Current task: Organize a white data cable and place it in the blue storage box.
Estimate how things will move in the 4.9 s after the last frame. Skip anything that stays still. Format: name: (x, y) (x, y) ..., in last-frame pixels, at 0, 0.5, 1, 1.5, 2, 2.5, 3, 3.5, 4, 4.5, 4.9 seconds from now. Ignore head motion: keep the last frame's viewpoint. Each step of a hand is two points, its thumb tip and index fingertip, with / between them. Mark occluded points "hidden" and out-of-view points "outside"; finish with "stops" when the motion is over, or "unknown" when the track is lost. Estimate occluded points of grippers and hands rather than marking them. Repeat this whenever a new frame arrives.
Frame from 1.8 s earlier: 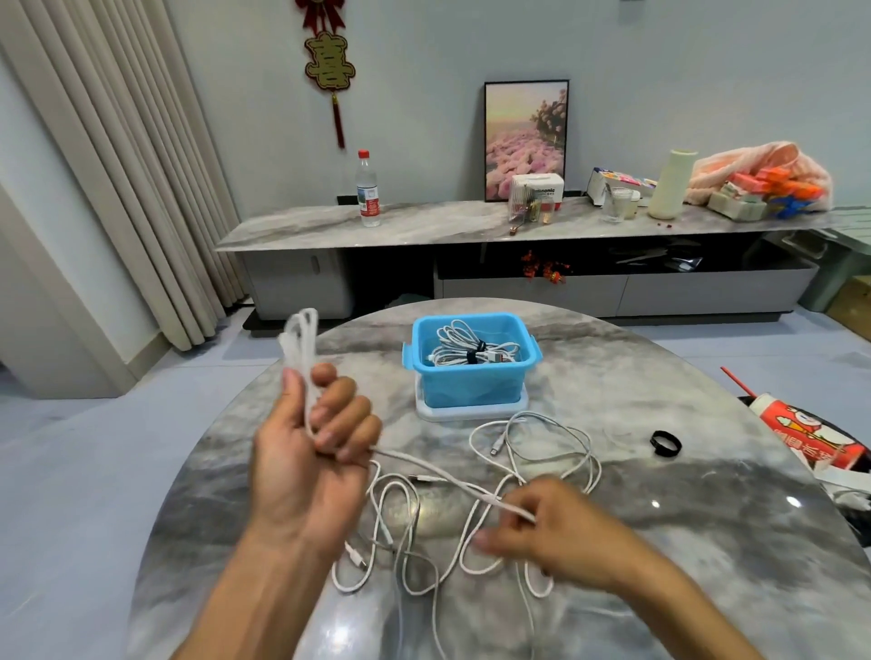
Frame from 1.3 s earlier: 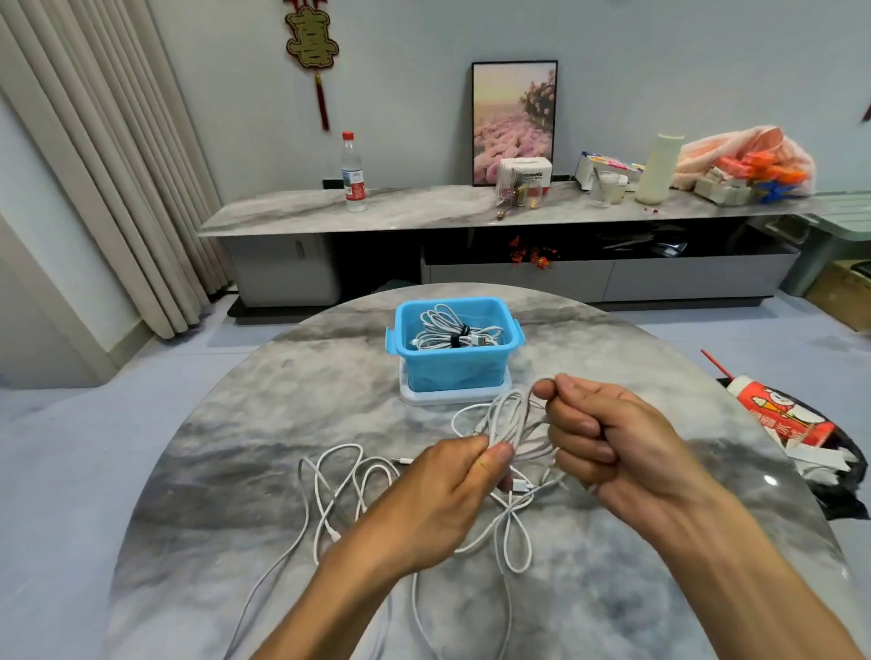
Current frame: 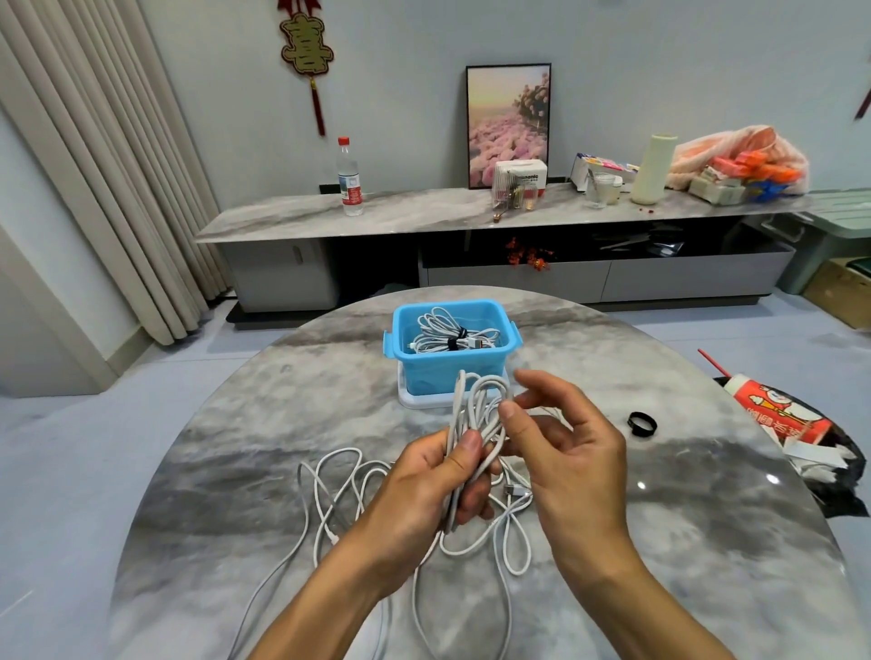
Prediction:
white data cable: (474, 429) (491, 444) (505, 504) (542, 498) (545, 516) (545, 504) (348, 380) (491, 433) (466, 428) (475, 435) (475, 441)
left hand: (482, 433)/(499, 467) (504, 451)/(516, 491) (533, 487)/(530, 523) (557, 510)/(570, 524) (543, 503)/(580, 543) (542, 480)/(569, 535) (342, 357)/(361, 373) (489, 456)/(482, 490) (483, 442)/(501, 457) (486, 442)/(492, 469) (490, 449)/(509, 464)
right hand: (504, 406)/(511, 382) (498, 402)/(484, 418) (506, 375)/(480, 379) (561, 349)/(540, 387) (548, 352)/(539, 389) (523, 362)/(506, 370) (429, 507)/(448, 553) (543, 400)/(527, 422) (505, 415)/(476, 391) (527, 399)/(505, 387) (503, 409)/(488, 396)

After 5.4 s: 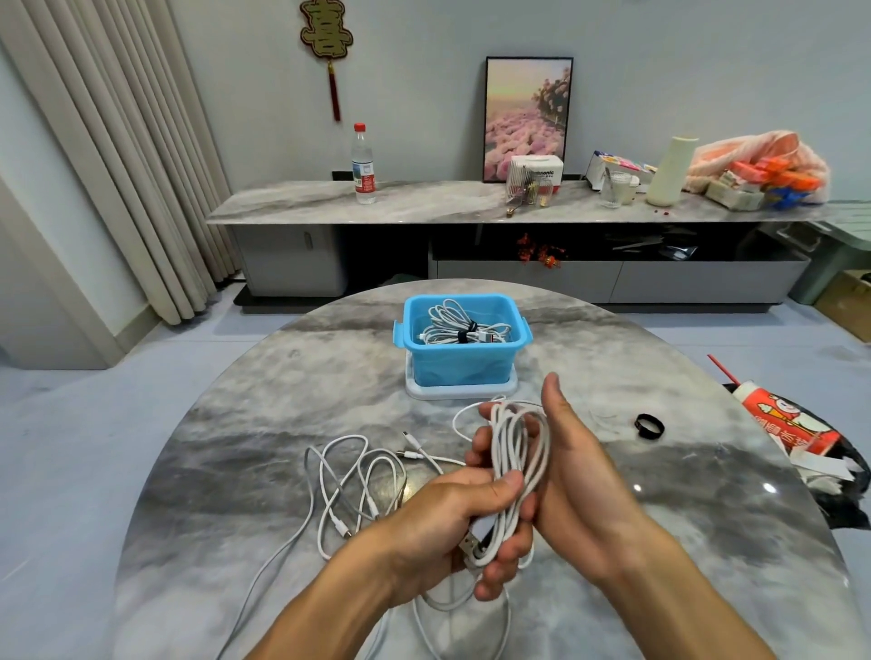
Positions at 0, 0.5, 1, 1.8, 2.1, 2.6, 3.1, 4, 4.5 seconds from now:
white data cable: (509, 469) (547, 466) (361, 351) (527, 451) (460, 410) (488, 429) (518, 484) (541, 539) (571, 504)
left hand: (534, 483)/(531, 523) (554, 470)/(551, 510) (387, 356)/(399, 390) (517, 476)/(502, 497) (475, 412)/(482, 448) (501, 442)/(520, 463) (538, 502)/(535, 514) (587, 535)/(592, 579) (606, 524)/(605, 553)
right hand: (530, 380)/(485, 424) (569, 370)/(526, 420) (532, 423)/(556, 451) (612, 373)/(590, 371) (565, 399)/(545, 401) (503, 424)/(509, 468) (489, 433)/(496, 417) (560, 355)/(573, 432) (583, 341)/(581, 402)

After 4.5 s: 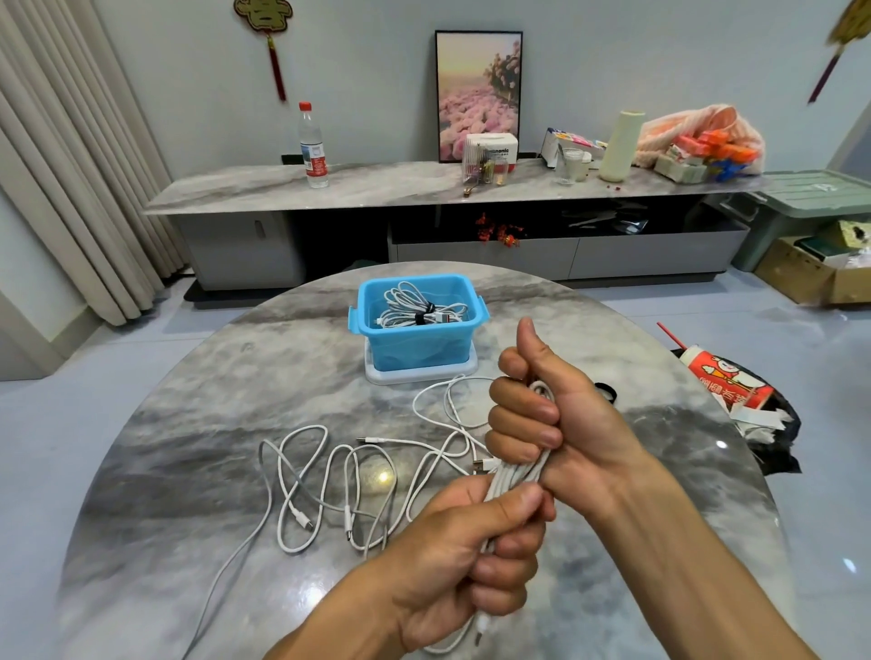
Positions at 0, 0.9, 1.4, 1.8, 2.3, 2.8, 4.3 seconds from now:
white data cable: (514, 474) (447, 411) (420, 390) (401, 392) (403, 385) (363, 377) (424, 401)
black velcro cable tie: (606, 392) (606, 392) (511, 392) (458, 435) (439, 423) (424, 390) (392, 415)
left hand: (548, 489)/(547, 517) (442, 404)/(457, 449) (427, 383)/(436, 430) (456, 419)/(446, 433) (442, 412)/(430, 433) (404, 395)/(391, 418) (450, 437)/(462, 437)
right hand: (522, 313)/(521, 373) (618, 406)/(605, 386) (507, 388)/(510, 402) (455, 427)/(458, 425) (446, 424)/(448, 403) (480, 397)/(470, 381) (427, 430)/(437, 424)

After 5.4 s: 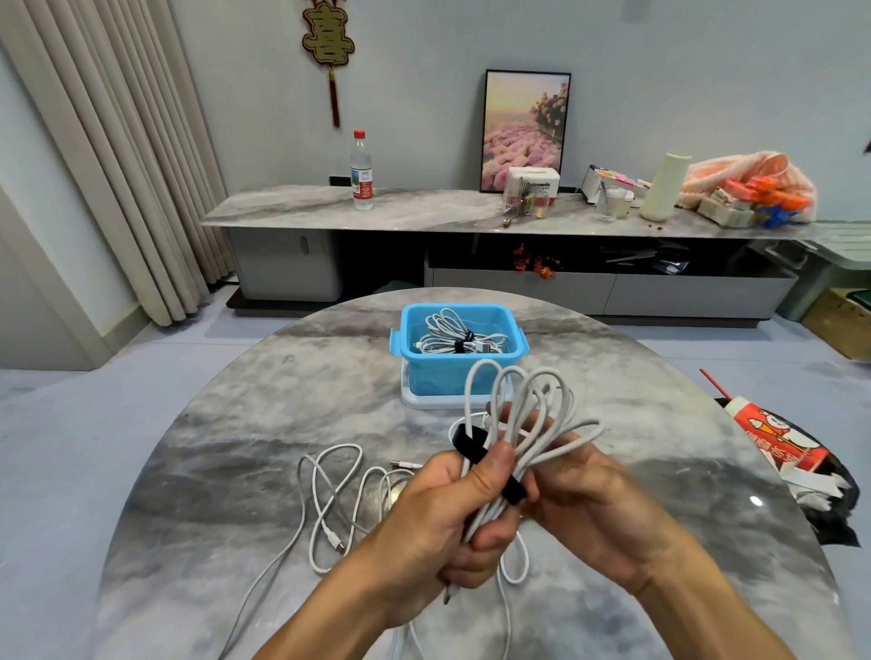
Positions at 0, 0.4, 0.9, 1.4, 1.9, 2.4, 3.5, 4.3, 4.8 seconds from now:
white data cable: (517, 442) (541, 469) (549, 464) (512, 441) (487, 422) (479, 412) (474, 416) (481, 422) (492, 426)
black velcro cable tie: (479, 456) (501, 477) (508, 483) (483, 453) (468, 443) (466, 439) (459, 440) (461, 444) (463, 446)
left hand: (512, 447)/(534, 495) (541, 480)/(555, 521) (548, 494)/(548, 532) (510, 459)/(487, 444) (488, 461)/(480, 440) (475, 436)/(476, 431) (473, 440)/(476, 440) (470, 453)/(480, 439) (463, 455)/(477, 432)
right hand: (532, 481)/(508, 451) (545, 469)/(503, 462) (530, 477)/(500, 450) (496, 476)/(484, 447) (478, 475)/(471, 471) (478, 471)/(471, 471) (480, 471)/(476, 488) (480, 464)/(482, 493) (476, 463)/(473, 478)

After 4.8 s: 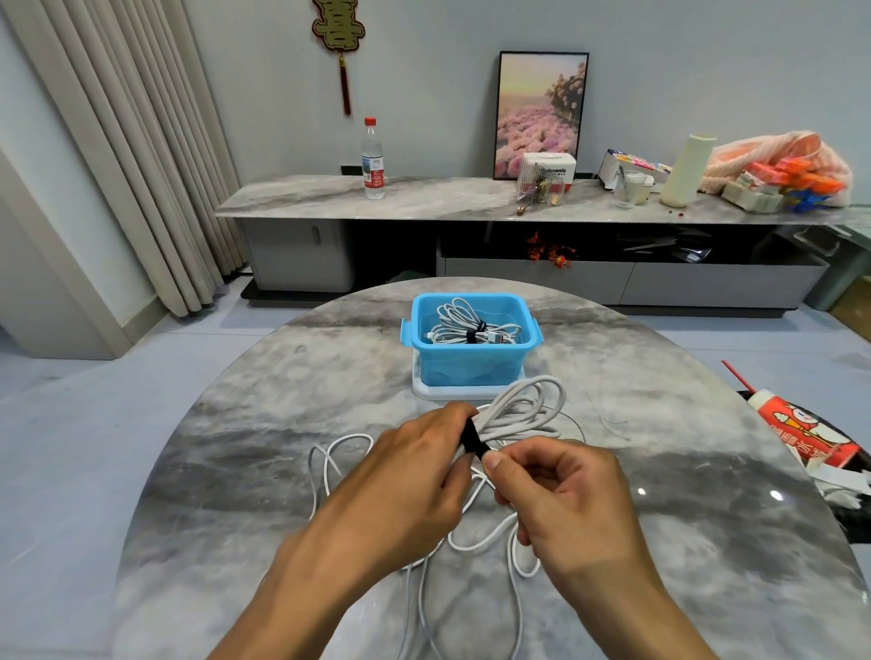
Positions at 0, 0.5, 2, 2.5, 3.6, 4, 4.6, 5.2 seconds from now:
white data cable: (504, 419) (516, 422) (449, 325) (450, 329) (467, 332) stops
black velcro cable tie: (474, 440) hidden hidden (461, 337) stops
white data cable: (314, 501) (314, 501) (314, 501) (314, 501) (582, 445) (497, 443) (457, 426) (487, 428)
left hand: (474, 448)/(489, 425) (467, 475)/(483, 461) (378, 348)/(423, 358) (392, 362)/(434, 376) (523, 448)/(523, 488) (498, 420)/(509, 442) (438, 423)/(444, 452) (459, 446)/(427, 450)
right hand: (487, 456)/(484, 472) (486, 465)/(489, 484) (454, 334)/(461, 344) (471, 340)/(473, 338) (669, 344)/(654, 340) (540, 434)/(533, 384) (633, 462)/(636, 367) (544, 401)/(554, 446)

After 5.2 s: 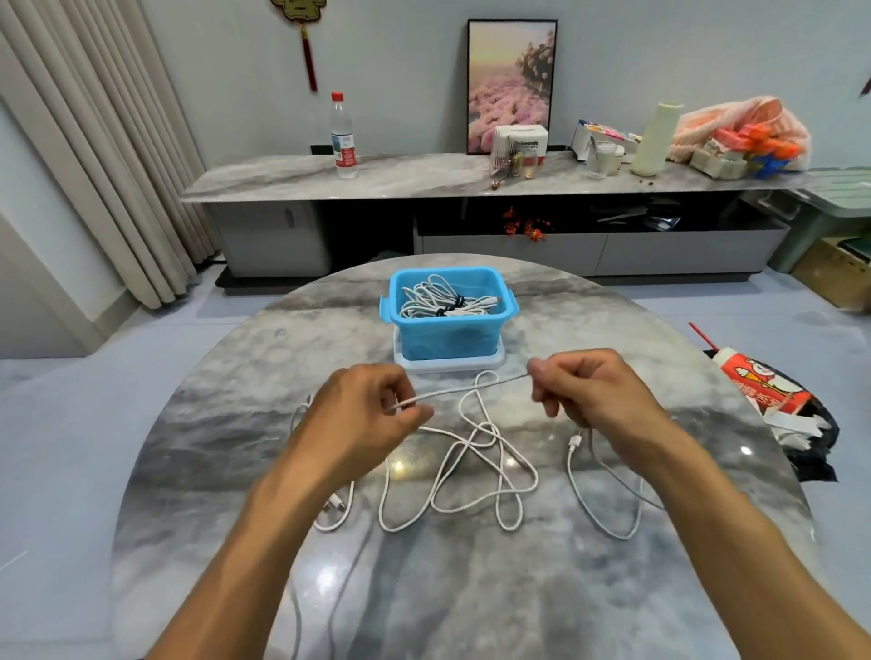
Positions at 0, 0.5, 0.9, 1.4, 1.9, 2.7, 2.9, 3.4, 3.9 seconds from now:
white data cable: (463, 389) (409, 404) (535, 323) (466, 472) (521, 349) (467, 413) (469, 363) (479, 341) (456, 426)
left hand: (438, 410)/(408, 415) (410, 404)/(393, 400) (410, 421)/(395, 416) (432, 436)/(437, 438) (431, 401)/(423, 407) (460, 374)/(426, 428) (420, 348)/(420, 390) (427, 366)/(453, 382) (435, 370)/(482, 397)
right hand: (516, 361)/(527, 403) (529, 402)/(516, 344) (632, 330)/(630, 334) (431, 411)/(425, 395) (571, 342)/(568, 366) (475, 428)/(472, 398) (498, 387)/(490, 405) (506, 383)/(507, 386) (454, 442)/(449, 453)

